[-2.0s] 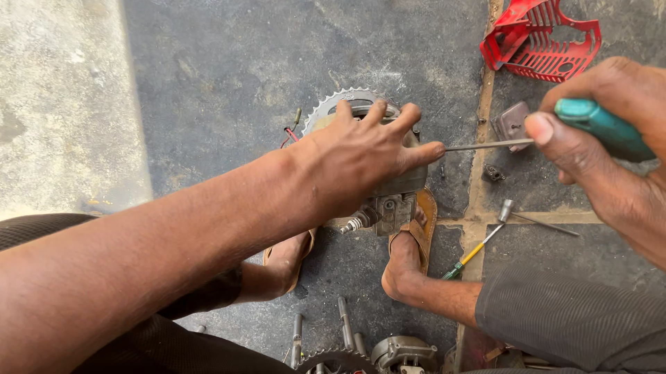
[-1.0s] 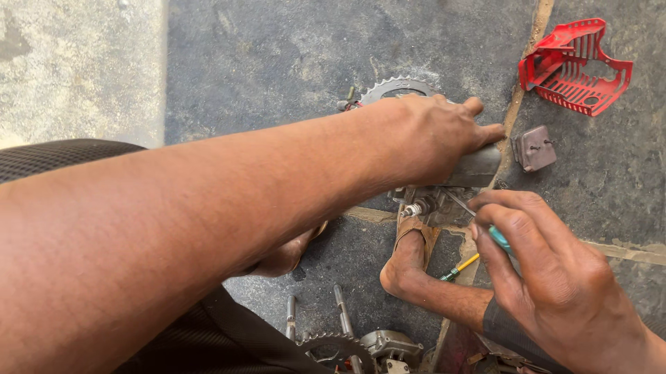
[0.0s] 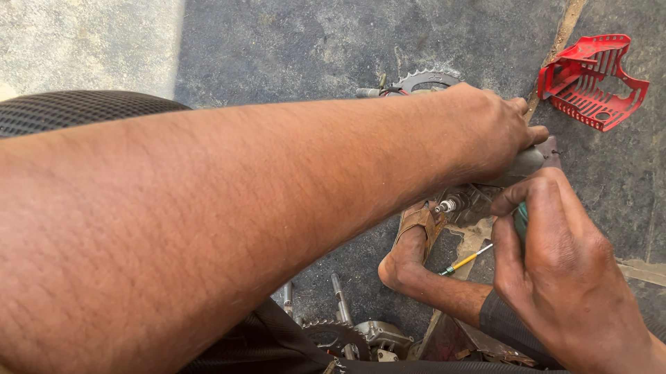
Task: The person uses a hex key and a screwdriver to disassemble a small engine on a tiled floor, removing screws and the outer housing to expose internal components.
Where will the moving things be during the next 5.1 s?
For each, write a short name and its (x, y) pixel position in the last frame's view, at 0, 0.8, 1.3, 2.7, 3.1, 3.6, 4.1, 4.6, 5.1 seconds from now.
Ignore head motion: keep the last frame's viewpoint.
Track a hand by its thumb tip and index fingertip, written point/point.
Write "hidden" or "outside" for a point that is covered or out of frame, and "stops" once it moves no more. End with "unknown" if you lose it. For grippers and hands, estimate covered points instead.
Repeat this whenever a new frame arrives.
teal T-handle hex key: (521, 213) (509, 204) hidden (431, 225) (473, 206) (501, 206) (512, 220) (481, 205) (496, 207)
small metal engine with sprocket: (479, 156) (478, 148) (486, 147) (482, 148) (519, 149) (485, 153) (468, 148) (473, 150) (465, 149)
left hand: (506, 173)/(545, 135) (476, 183)/(541, 132) (477, 187)/(557, 133) (431, 159)/(506, 121) (395, 250)/(455, 215) (442, 220)/(463, 201) (460, 243)/(473, 225) (417, 237)/(427, 216) (501, 220)/(518, 185)
right hand: (499, 225)/(507, 204) (488, 213)/(511, 197) (480, 192)/(501, 211) (469, 252)/(460, 208) (501, 215)/(492, 191) (506, 213)/(479, 137) (509, 209)/(467, 139) (499, 213)/(464, 135) (492, 211)/(463, 140)

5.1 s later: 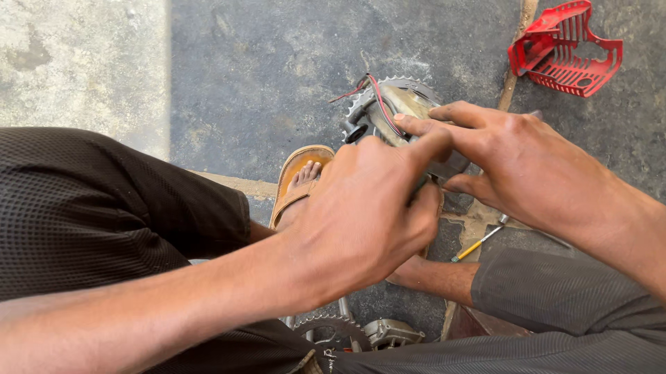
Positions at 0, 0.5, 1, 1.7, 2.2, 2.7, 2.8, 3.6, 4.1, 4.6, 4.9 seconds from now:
teal T-handle hex key: (421, 182) (403, 188) (439, 201) (432, 199) (428, 198) (405, 196) (420, 218) (450, 212) (450, 218) (428, 213) (415, 210)
left hand: (424, 193)/(443, 158) (389, 233)/(396, 199) (427, 218)/(470, 181) (403, 225)/(482, 241) (408, 248)/(411, 219) (411, 249)/(424, 223) (409, 236)/(428, 223) (420, 240)/(450, 195) (447, 235)/(447, 212) (380, 262)/(418, 235) (421, 252)/(410, 233)
right hand: (453, 191)/(405, 124) (449, 189)/(398, 116) (447, 190)/(397, 117) (451, 182)/(403, 120) (448, 181)/(387, 133) (423, 191)/(413, 126) (421, 198)/(413, 128) (414, 216)/(431, 118) (423, 201)/(422, 121) (414, 207)/(422, 117) (420, 192)/(418, 120)

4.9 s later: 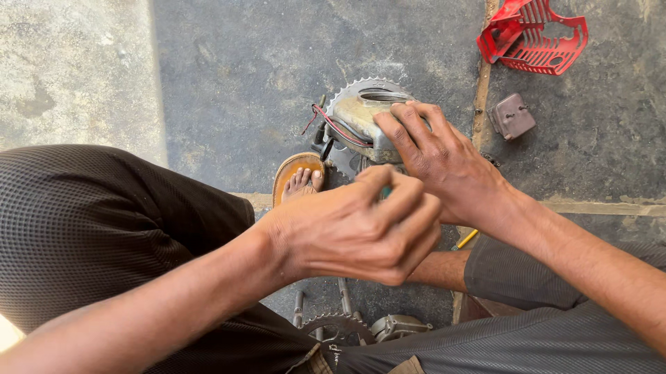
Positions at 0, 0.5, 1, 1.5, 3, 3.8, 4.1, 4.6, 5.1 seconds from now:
teal T-handle hex key: (386, 191) (380, 194) (373, 196) hidden (352, 200) (371, 198) (391, 211) (409, 198) (398, 182)
left hand: (396, 228)/(384, 213) (370, 201)/(370, 160) (385, 202)/(383, 137) (355, 251)/(381, 202) (372, 201)/(365, 150) (379, 193)/(345, 126) (388, 228)/(389, 162) (389, 223)/(387, 190) (399, 196)/(413, 153)
right hand: (396, 177)/(381, 111) (384, 205)/(376, 118) (381, 202)/(372, 117) (386, 202)/(376, 114) (375, 213)/(372, 116) (376, 201)/(380, 110) (384, 202)/(382, 110) (388, 201)/(378, 111) (376, 199)/(380, 112)

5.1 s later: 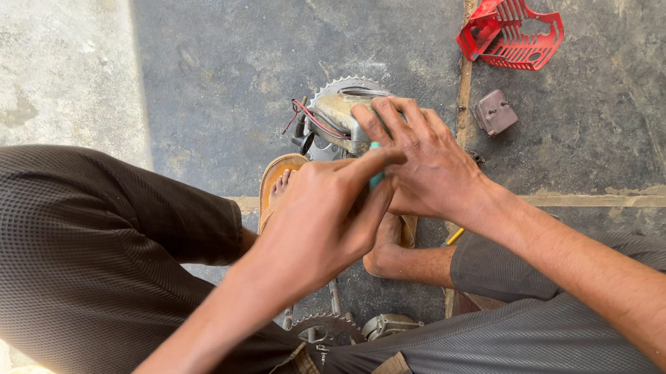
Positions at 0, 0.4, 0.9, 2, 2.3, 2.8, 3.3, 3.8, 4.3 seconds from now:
teal T-handle hex key: (376, 171) (385, 174) (368, 189) (350, 173) (321, 177) (332, 150) (337, 147) (334, 143) (364, 164)
left hand: (377, 185)/(390, 142) (391, 189)/(371, 168) (379, 210)/(383, 160) (359, 188)/(368, 153) (336, 189)/(348, 152) (334, 200)/(348, 151) (333, 200)/(345, 139) (330, 187)/(347, 136) (387, 188)/(396, 130)
right hand: (361, 192)/(360, 105) (366, 198)/(356, 111) (370, 193)/(358, 106) (367, 203)/(360, 105) (367, 205)/(359, 105) (364, 202)/(356, 104) (366, 205)/(356, 104) (366, 205)/(355, 104) (356, 193)/(358, 123)

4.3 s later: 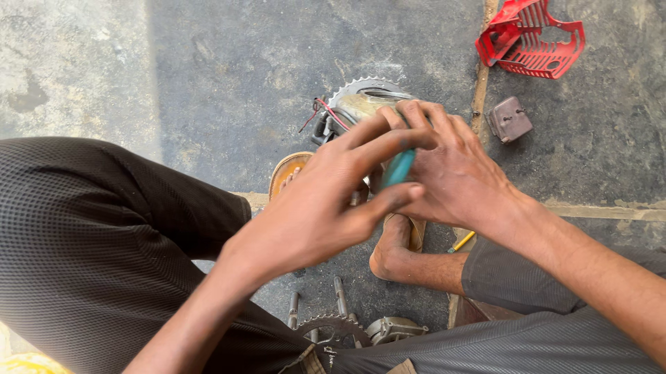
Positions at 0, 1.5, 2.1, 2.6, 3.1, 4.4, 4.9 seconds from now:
teal T-handle hex key: (396, 171) hidden (398, 186) (372, 189) (397, 220) (391, 193) (387, 195)
left hand: (420, 197)/(430, 138) (385, 229)/(436, 166) (400, 218)/(431, 159) (391, 191)/(380, 157) (402, 247)/(389, 213) (396, 215)/(387, 180) (394, 213)/(381, 175)
right hand: (376, 198)/(382, 128) (395, 189)/(385, 108) (376, 210)/(385, 112) (384, 213)/(385, 118) (377, 221)/(382, 124) (379, 214)/(380, 113) (376, 206)/(381, 113)

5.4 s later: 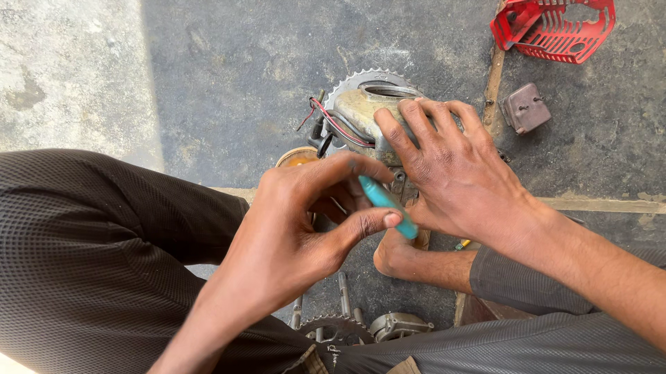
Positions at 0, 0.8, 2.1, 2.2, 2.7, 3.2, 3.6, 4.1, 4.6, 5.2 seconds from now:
teal T-handle hex key: (387, 206) (392, 206) (355, 198) (356, 201) (353, 195) (351, 197) (388, 195) (379, 185) (407, 212) (376, 189)
left hand: (397, 216)/(391, 179) (401, 220)/(382, 191) (368, 211)/(372, 157) (370, 212)/(373, 158) (368, 210)/(372, 156) (365, 210)/(371, 156) (385, 212)/(407, 152) (396, 199)/(414, 156) (422, 240)/(417, 201) (394, 191)/(377, 148)
right hand: (386, 212)/(384, 111) (392, 207)/(384, 109) (392, 219)/(386, 111) (391, 219)/(386, 111) (392, 219)/(387, 111) (393, 218)/(389, 110) (388, 217)/(390, 110) (393, 215)/(392, 115) (391, 193)/(391, 107) (390, 215)/(390, 109)

